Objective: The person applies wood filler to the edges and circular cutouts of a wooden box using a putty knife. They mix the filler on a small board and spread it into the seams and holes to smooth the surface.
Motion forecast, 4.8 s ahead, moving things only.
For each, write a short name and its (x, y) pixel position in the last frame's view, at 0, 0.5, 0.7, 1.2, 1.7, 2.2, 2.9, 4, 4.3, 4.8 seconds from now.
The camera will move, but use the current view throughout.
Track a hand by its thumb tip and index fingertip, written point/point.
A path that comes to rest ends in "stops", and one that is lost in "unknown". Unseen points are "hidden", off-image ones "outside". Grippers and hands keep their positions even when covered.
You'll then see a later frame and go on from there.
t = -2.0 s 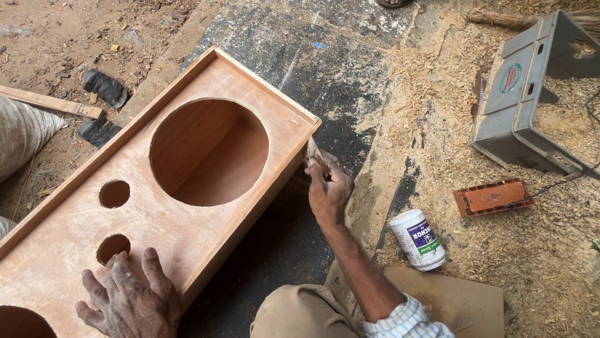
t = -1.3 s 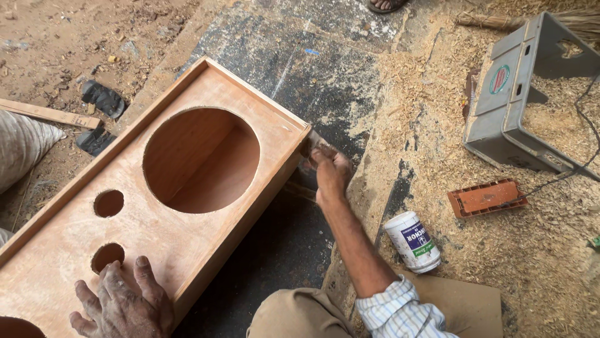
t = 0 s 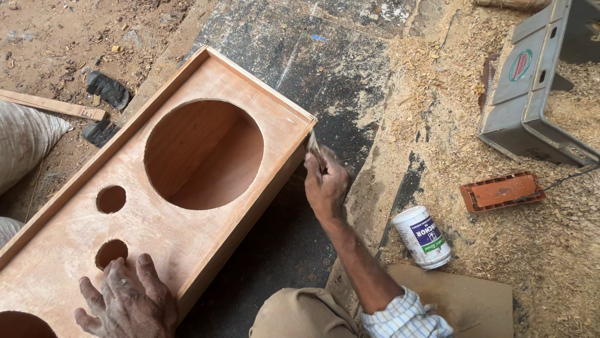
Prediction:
flat metal putty knife: (315, 150) (328, 144) (325, 97) (333, 149) (316, 136) (218, 96) (293, 119) (297, 114) (275, 120) hidden
left hand: (143, 257)/(118, 261) (149, 254)/(121, 257) (149, 261)/(120, 260) (155, 258)/(123, 262) (147, 258)/(118, 263) (142, 270)/(117, 270) (139, 278)/(120, 271) (139, 281)/(119, 273) (135, 283)/(116, 276) (131, 279)/(114, 273)
right hand: (314, 156)/(319, 147) (325, 145)/(324, 141) (337, 100)/(327, 96) (336, 160)/(334, 153) (316, 141)/(320, 138) (224, 91)/(219, 95) (293, 128)/(296, 119) (300, 120)/(302, 116) (273, 128)/(259, 103) (300, 121)/(291, 130)

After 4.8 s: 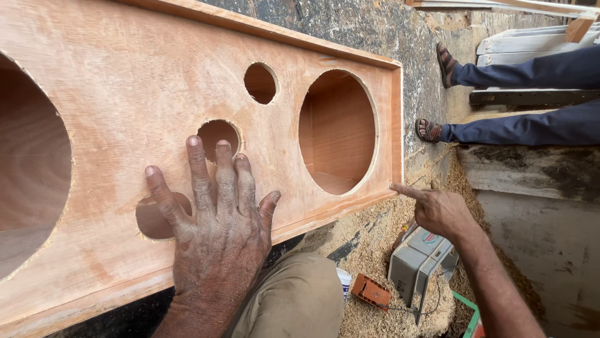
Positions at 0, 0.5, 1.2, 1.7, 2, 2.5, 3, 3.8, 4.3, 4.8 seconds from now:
flat metal putty knife: hidden hidden hidden hidden hidden (429, 135) (397, 177) (405, 171) outside outside
left hand: (275, 201)/(236, 161) (277, 197)/(238, 157) (280, 201)/(241, 158) (277, 200)/(238, 159) (280, 207)/(240, 162) (279, 196)/(237, 157) (281, 196)/(240, 155) (276, 190)/(235, 149) unknown
right hand: (422, 204)/(396, 191) (421, 197)/(399, 191) (420, 187)/(403, 187) (422, 207)/(400, 187) (431, 190)/(413, 178) (429, 144)/(438, 126) (394, 179)/(394, 169) (404, 182)/(403, 172) outside outside

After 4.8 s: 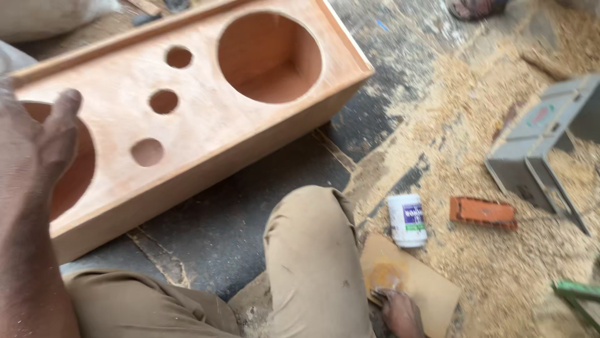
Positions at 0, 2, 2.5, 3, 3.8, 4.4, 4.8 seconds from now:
wooden speaker box with circular cutouts: (173, 122) hidden hidden (146, 72) stops
flat metal putty knife: (377, 298) outside (246, 3) (349, 138) (333, 88) (285, 93) (270, 122)
right hand: (383, 295)/(380, 286) outside outside (347, 137)/(348, 136) (339, 91)/(339, 81) (289, 96)/(285, 89) (273, 125)/(271, 111)

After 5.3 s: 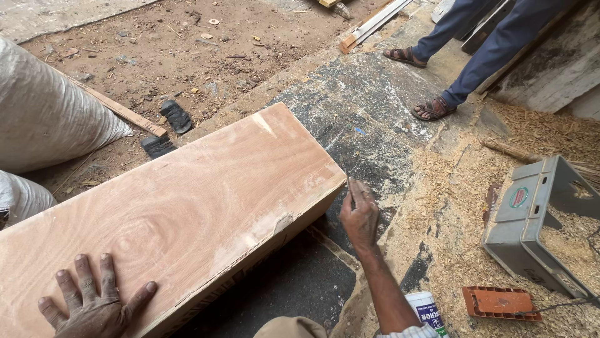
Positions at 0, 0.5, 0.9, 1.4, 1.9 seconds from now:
flat metal putty knife: (352, 192) (348, 180) (322, 208) (348, 199) (352, 191)
left hand: (151, 281)/(106, 249) (149, 283)/(101, 252) (151, 285)/(101, 255) (145, 291)/(95, 255) (139, 290)/(89, 261)
right hand: (347, 196)/(351, 183) (349, 189)/(351, 180) (334, 206)/(331, 201) (343, 204)/(344, 200) (348, 199)/(350, 195)

